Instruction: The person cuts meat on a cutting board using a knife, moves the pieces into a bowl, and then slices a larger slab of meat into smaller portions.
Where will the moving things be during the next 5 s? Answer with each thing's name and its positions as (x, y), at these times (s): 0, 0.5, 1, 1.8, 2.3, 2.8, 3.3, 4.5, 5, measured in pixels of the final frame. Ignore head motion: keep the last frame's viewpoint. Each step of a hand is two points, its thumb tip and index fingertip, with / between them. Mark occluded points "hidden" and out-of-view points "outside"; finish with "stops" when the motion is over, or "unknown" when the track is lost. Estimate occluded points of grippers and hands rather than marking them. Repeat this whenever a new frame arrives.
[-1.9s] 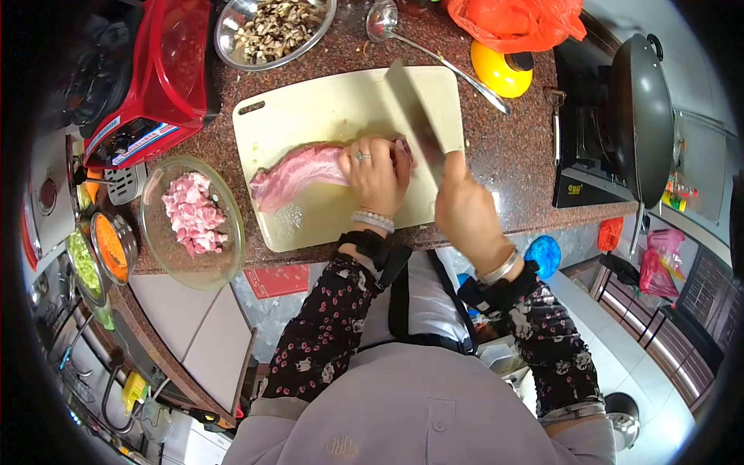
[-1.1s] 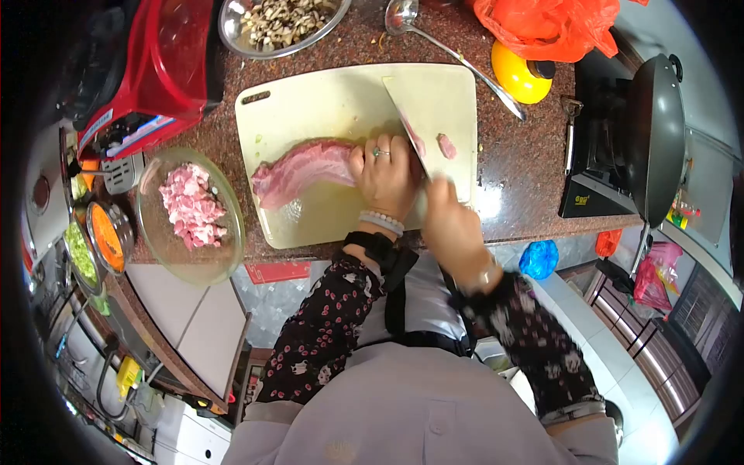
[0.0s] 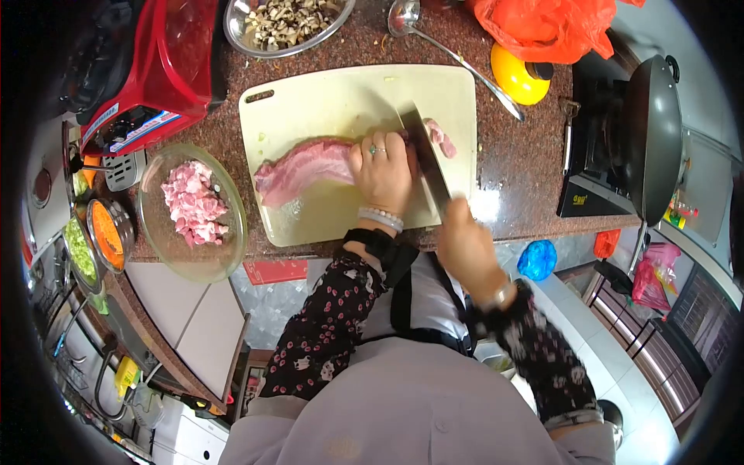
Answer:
steel cleaver with wooden handle: (428, 163) (425, 171) (419, 150) (406, 133) (412, 123) (395, 120) (427, 187) (404, 152) (378, 109)
left hand: (401, 147)/(395, 142) (402, 152)/(395, 144) (401, 149)/(395, 149) (400, 149)/(394, 146) (398, 154)/(391, 154) (396, 150)/(388, 146) (398, 155)/(391, 152) (395, 154)/(385, 150) (390, 158)/(382, 154)
right hand: (447, 225)/(454, 207) (449, 229)/(449, 210) (441, 220)/(448, 200) (432, 192)/(436, 174) (433, 182)/(445, 168) (419, 180)/(425, 162) (449, 238)/(452, 225) (431, 212)/(434, 198) (409, 163)/(417, 144)

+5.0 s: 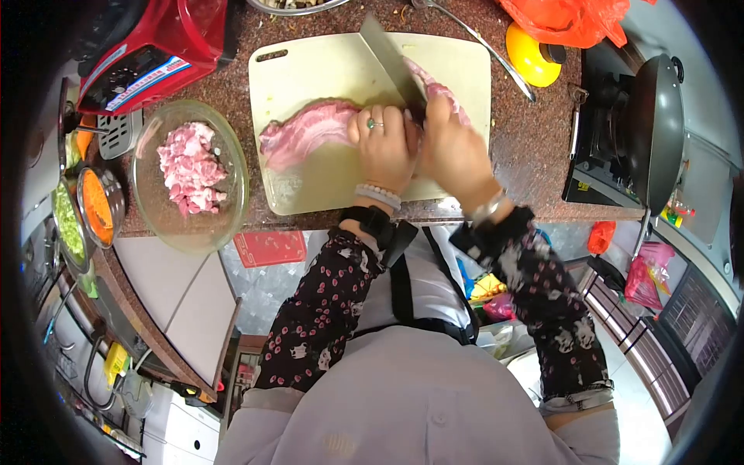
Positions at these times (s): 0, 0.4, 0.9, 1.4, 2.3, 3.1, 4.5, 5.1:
steel cleaver with wooden handle: (399, 72) (426, 120) (435, 155) (427, 139) (405, 80) (419, 109) (419, 122) (434, 153)
left hand: (407, 122)/(400, 118) (408, 122)/(401, 121) (408, 122)/(401, 115) (408, 121)/(400, 117) (403, 125)/(396, 118) (383, 131)/(375, 112) (397, 120)/(390, 113) (400, 114)/(392, 113)
right hand: (427, 128)/(436, 109) (447, 189)/(453, 173) (449, 205)/(452, 194) (451, 197)/(452, 183) (424, 147)/(435, 131) (445, 160)/(456, 151) (441, 183)/(453, 176) (452, 221)/(461, 209)

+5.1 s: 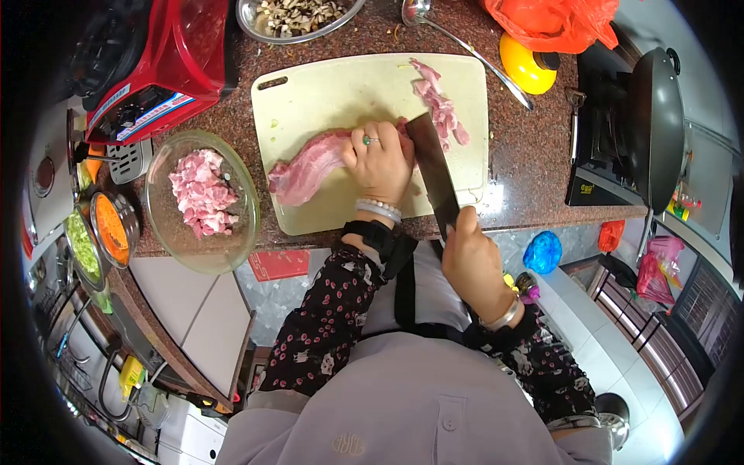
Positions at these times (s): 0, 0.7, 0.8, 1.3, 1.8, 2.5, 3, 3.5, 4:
steel cleaver with wooden handle: (434, 171) (413, 137) (425, 156) (408, 117) (390, 105) (393, 107) (527, 153) (501, 170) (491, 180)
long slab of raw pork: (335, 149) (328, 150) (328, 150) (329, 156) (324, 154) (325, 156) (349, 163) stops
bunch of thin pork slices: (438, 106) (438, 106) (438, 106) (438, 106) (438, 106) (438, 106) (438, 106) (442, 101) (434, 146)
left hand: (399, 135)/(391, 135) (397, 136)/(387, 133) (397, 136)/(387, 133) (392, 139)/(387, 142) (394, 138)/(388, 138) (388, 141)/(384, 139) (460, 213)/(464, 205) (468, 152)/(492, 142) (445, 155)/(461, 133)
right hand: (453, 236)/(461, 224) (441, 196)/(442, 182) (452, 211)/(454, 198) (437, 181)/(446, 168) (421, 180)/(422, 168) (426, 165)/(432, 149) (536, 183)/(527, 176) (513, 194)/(500, 199) (493, 202)/(493, 208)

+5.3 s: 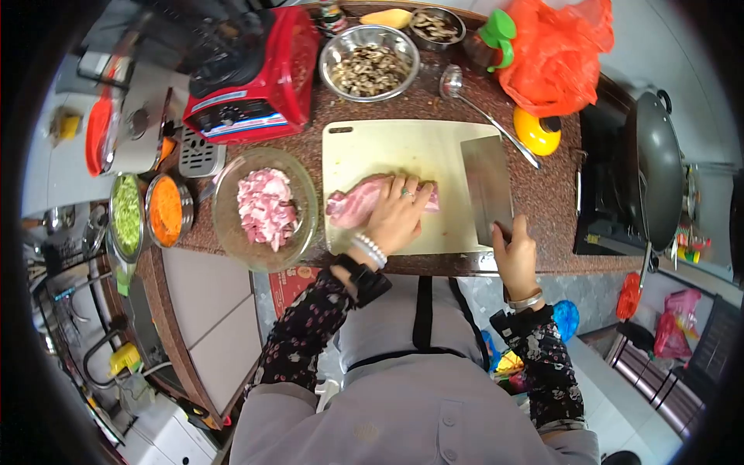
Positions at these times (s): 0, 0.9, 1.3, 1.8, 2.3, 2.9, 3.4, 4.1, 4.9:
steel cleaver with wooden handle: (488, 194) (456, 181) (440, 155) (457, 151) (457, 195) (438, 156) (455, 173) (456, 212) (443, 167)
left hand: (417, 212)/(425, 187) (444, 184)/(437, 180) (438, 182)/(432, 178) (438, 184)/(434, 182) (440, 182)/(434, 181) (438, 183)/(433, 179) stops
right hand: (496, 226)/(508, 227) (467, 230)/(476, 229) (459, 211)/(461, 202) (472, 189)/(480, 187) (468, 252)/(473, 240) (451, 201)/(455, 188) (465, 216)/(476, 198) (464, 260)/(469, 244) (459, 214)/(465, 201)

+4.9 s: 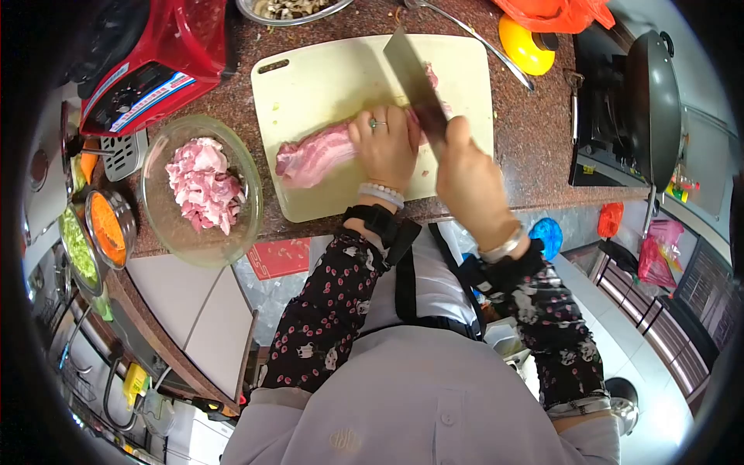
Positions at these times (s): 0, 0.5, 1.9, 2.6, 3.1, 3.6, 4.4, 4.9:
steel cleaver with wooden handle: (420, 93) (407, 72) (398, 61) (403, 94) (388, 74) (416, 104) (378, 59) (424, 147)
right hand: (447, 154)/(454, 136) (429, 134)/(439, 121) (421, 114)/(429, 100) (425, 160)/(430, 150) (416, 132)/(420, 117) (432, 177)/(440, 161) (404, 107)/(413, 98) (441, 214)/(447, 198)

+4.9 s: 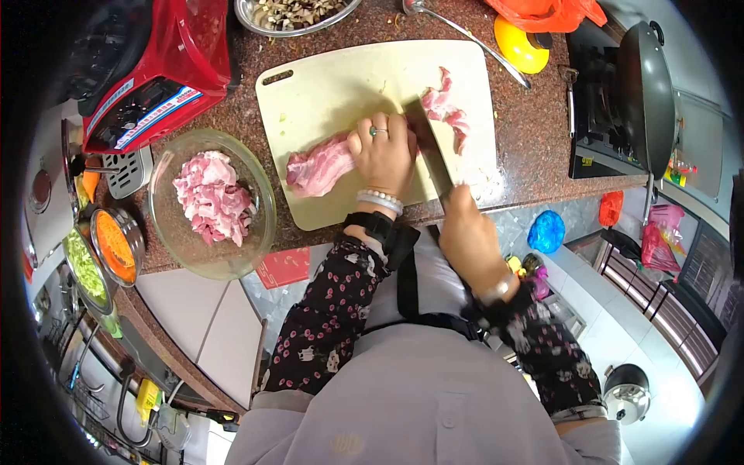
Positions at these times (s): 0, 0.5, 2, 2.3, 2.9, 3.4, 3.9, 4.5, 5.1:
steel cleaver with wooden handle: (430, 151) (430, 154) (436, 68) (419, 134) (436, 103) (398, 92) (383, 80) (421, 158) (367, 86)
left hand: (404, 133)/(399, 129) (405, 128)/(396, 127) (399, 131)/(392, 133) (400, 130)/(392, 132) (399, 133)/(393, 136) (395, 126)/(388, 127) (394, 130)/(387, 131) (389, 128)/(383, 131) (384, 132)/(379, 131)
right hand: (450, 215)/(455, 199) (454, 211)/(457, 198) (447, 103)/(462, 96) (440, 199)/(445, 182) (450, 155)/(465, 143) (413, 147)/(425, 142) (413, 130)/(419, 113) (438, 216)/(444, 195) (402, 144)/(404, 128)

